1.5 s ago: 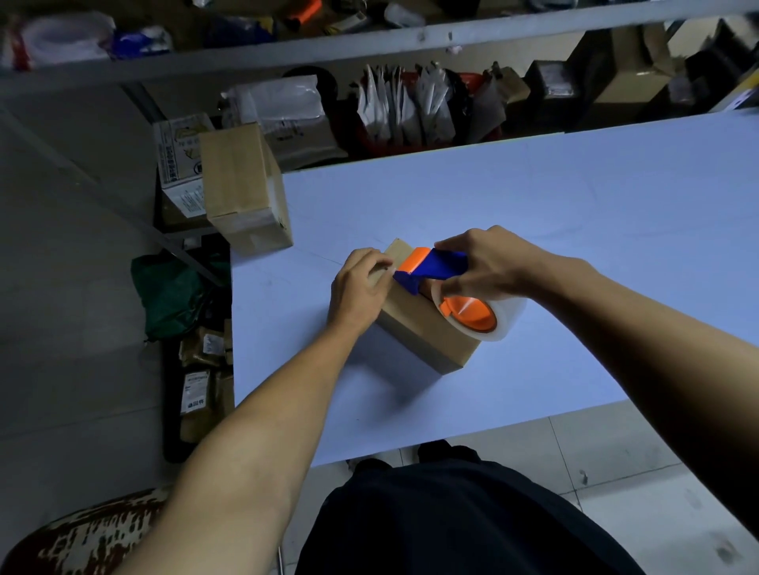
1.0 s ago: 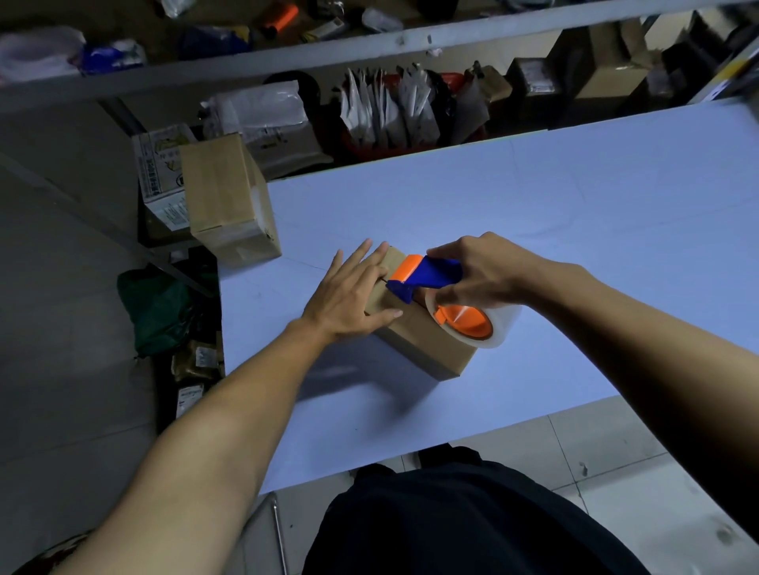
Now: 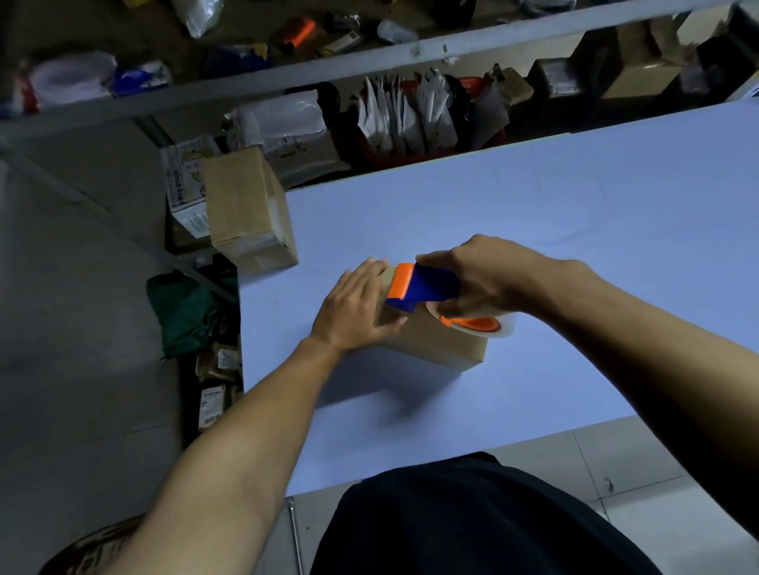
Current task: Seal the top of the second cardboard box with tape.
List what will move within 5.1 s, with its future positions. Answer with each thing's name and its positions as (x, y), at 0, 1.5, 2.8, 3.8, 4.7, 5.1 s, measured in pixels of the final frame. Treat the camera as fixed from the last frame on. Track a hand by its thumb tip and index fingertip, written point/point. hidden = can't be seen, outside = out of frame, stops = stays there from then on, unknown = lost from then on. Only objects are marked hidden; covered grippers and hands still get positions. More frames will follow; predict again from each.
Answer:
small brown cardboard box: (427, 328) (426, 323) (434, 316) (429, 309) stops
orange and blue tape dispenser: (441, 296) (481, 308) (523, 327) (519, 324) (548, 342) (539, 342)
left hand: (403, 312)/(382, 271) (427, 323)/(413, 283) (446, 331)/(441, 273) (491, 363)/(485, 285) (483, 362)/(480, 285) (484, 363)/(486, 289)
right hand: (433, 296)/(414, 255) (471, 309)/(452, 260) (530, 341)/(515, 288) (523, 337)/(526, 297) (552, 363)/(547, 317) (536, 359)/(535, 315)

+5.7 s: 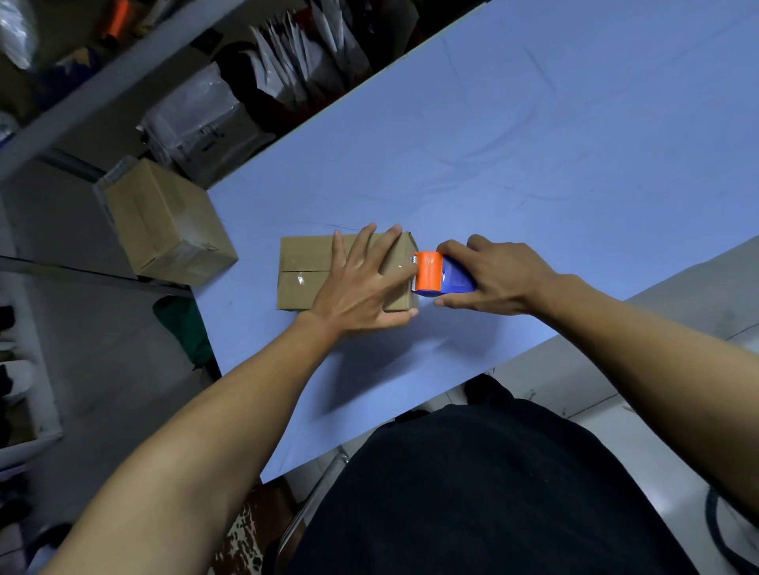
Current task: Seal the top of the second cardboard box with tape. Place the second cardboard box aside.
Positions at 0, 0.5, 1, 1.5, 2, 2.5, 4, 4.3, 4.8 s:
small brown cardboard box: (346, 274) (347, 274) (347, 274) (348, 275) (349, 277) (349, 279) (348, 282) (338, 290) (327, 304)
orange and blue tape dispenser: (451, 274) (466, 278) (433, 273) (424, 293) (457, 226) (429, 244) (438, 264) stops
left hand: (413, 309)/(412, 263) (414, 307)/(404, 269) (415, 308)/(410, 257) (417, 309)/(408, 270) (422, 303)/(415, 247) (349, 268)/(339, 232) (274, 263)/(293, 273) (267, 275)/(237, 282) (283, 300)/(272, 304)
right hand: (436, 297)/(441, 252) (455, 298)/(461, 255) (433, 284)/(443, 257) (424, 306)/(437, 285) (455, 261)/(441, 209) (433, 260)/(434, 250) (376, 254)/(386, 261) (345, 276)/(360, 251) (327, 296)/(336, 264)

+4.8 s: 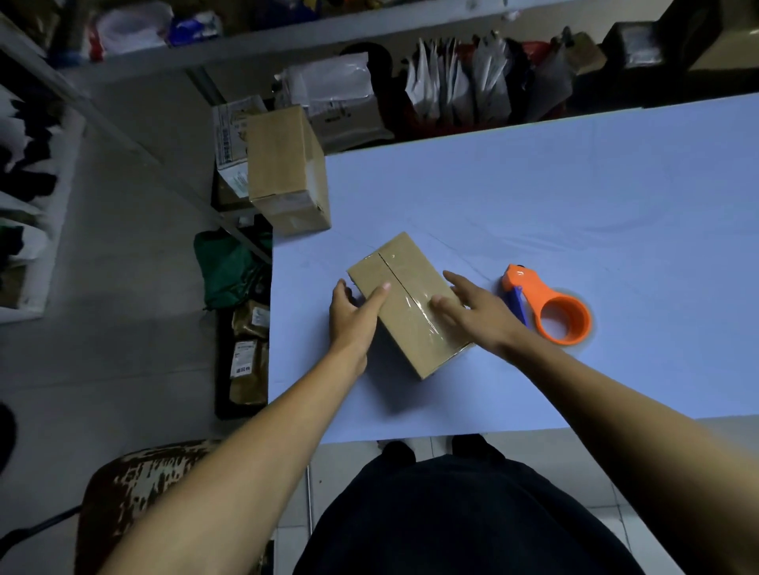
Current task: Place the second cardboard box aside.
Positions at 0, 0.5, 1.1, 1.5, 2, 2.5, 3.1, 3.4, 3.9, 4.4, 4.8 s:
small brown cardboard box: (409, 303) (406, 291) (396, 216) (391, 192) (377, 167) (365, 169) stops
left hand: (392, 282)/(361, 282) (392, 275)/(374, 257) (374, 194)/(369, 178) (367, 156)/(366, 149) (353, 121)/(344, 131) (342, 126)/(335, 132) (343, 117)/(320, 111) (354, 112)/(335, 78) (386, 146)/(367, 95) (596, 209)/(590, 144) outside
right hand: (433, 296)/(442, 271) (426, 281)/(416, 271) (415, 202)/(414, 185) (403, 164)/(397, 156) (380, 123)/(384, 128) (371, 127)/(380, 130) (372, 129)/(393, 117) (389, 125)/(401, 87) (446, 155)/(466, 95) (659, 243)/(725, 184) outside

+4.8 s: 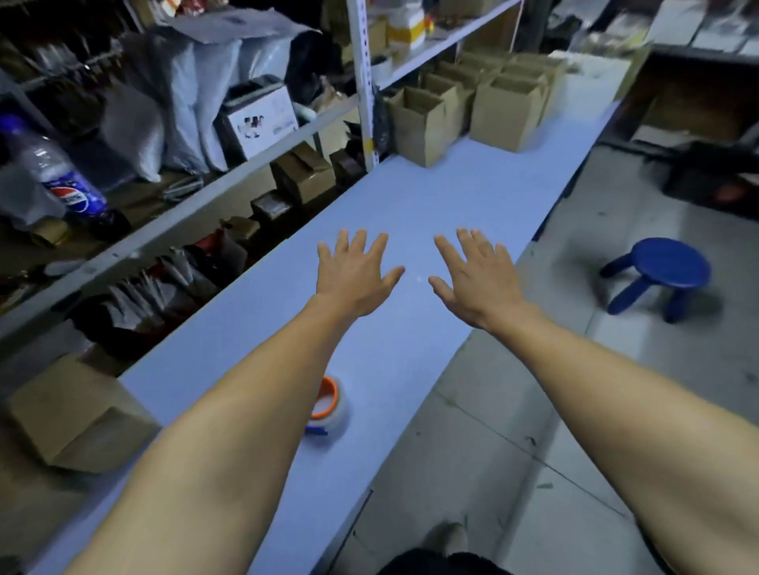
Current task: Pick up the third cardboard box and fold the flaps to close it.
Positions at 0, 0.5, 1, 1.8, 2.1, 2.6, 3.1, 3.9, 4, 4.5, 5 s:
small brown cardboard box with flaps: (420, 127) (420, 127) (420, 127) (420, 127) (420, 127) (420, 127) (415, 122) (425, 125) (428, 126) (422, 148) (426, 217)
left hand: (400, 266)/(380, 231) (477, 190)/(459, 164) (477, 134)/(461, 119) (464, 107)/(445, 100) (451, 100)/(431, 94) (440, 95)/(415, 94) (435, 94)/(417, 100) (448, 103)/(425, 96) (451, 103)/(425, 95) (451, 122)/(425, 118) (458, 184)/(426, 182)
right hand: (432, 274)/(442, 231) (518, 202)/(528, 166) (511, 139)/(517, 114) (484, 105)/(480, 89) (469, 98)/(462, 83) (449, 85)/(440, 73) (439, 85)/(429, 75) (447, 80)/(434, 72) (449, 82)/(435, 73) (449, 103)/(430, 92) (451, 164)/(423, 152)

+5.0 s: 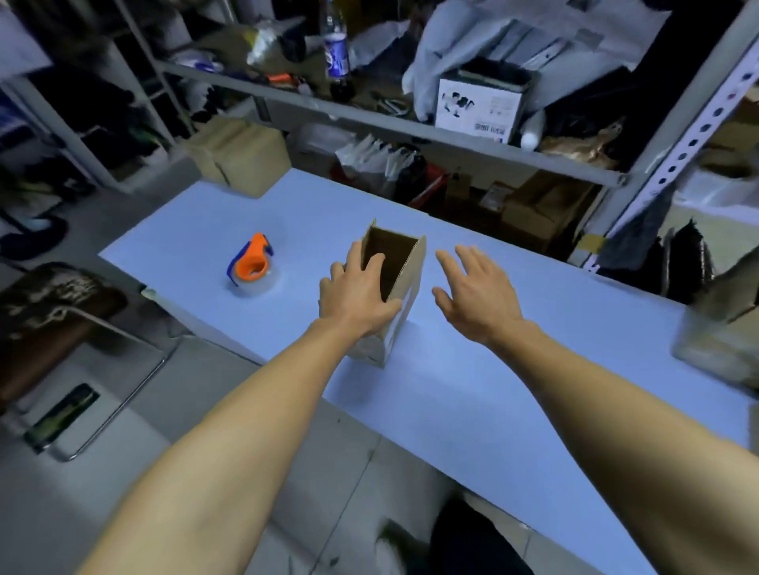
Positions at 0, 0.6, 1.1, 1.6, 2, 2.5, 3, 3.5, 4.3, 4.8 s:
small brown cardboard box with flaps: (388, 293) (276, 231) (239, 195) (228, 190) (232, 202) (224, 200) (223, 197) (226, 203) (231, 205) (230, 208)
left hand: (397, 297)/(380, 256) (274, 223)/(255, 193) (220, 185)/(212, 155) (203, 178)/(209, 154) (203, 189)/(220, 167) (183, 188)/(211, 170) (182, 179)/(193, 141) (183, 185)/(188, 179) (197, 171)/(201, 162) (201, 174)/(208, 158)
right hand: (433, 286)/(443, 248) (313, 219)/(322, 193) (260, 194)/(273, 174) (235, 182)/(253, 165) (231, 176)/(249, 159) (210, 180)/(237, 168) (213, 188)/(230, 180) (206, 194)/(221, 189) (220, 184)/(250, 178) (212, 189)/(226, 179)

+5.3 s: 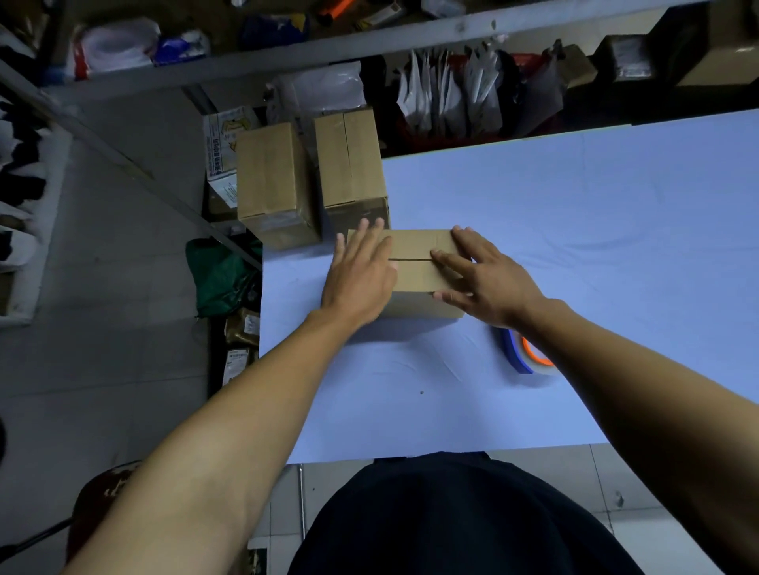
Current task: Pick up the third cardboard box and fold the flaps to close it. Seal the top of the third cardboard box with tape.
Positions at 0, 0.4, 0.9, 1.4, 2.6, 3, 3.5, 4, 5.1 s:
orange and blue tape dispenser: (528, 353) (528, 353) (519, 335) (531, 324) (508, 269) (453, 289) (446, 295) (446, 293) (438, 287)
small brown cardboard box with flaps: (407, 273) (410, 272) (412, 274) (419, 281) (436, 332) (431, 334) (433, 337) (433, 353) (433, 352)
left hand: (392, 262)/(385, 231) (431, 298)/(409, 235) (432, 299)/(409, 240) (443, 306)/(415, 251) (447, 362)/(443, 290) (433, 350)/(428, 291) (386, 295)/(384, 286) (389, 297)/(389, 287) (379, 271)/(390, 281)
right hand: (438, 292)/(437, 246) (440, 297)/(438, 248) (491, 312)/(502, 291) (519, 350)/(526, 292) (503, 284)/(519, 254) (447, 294)/(456, 274) (426, 295)/(436, 274) (422, 284)/(433, 275) (413, 276)/(418, 266)

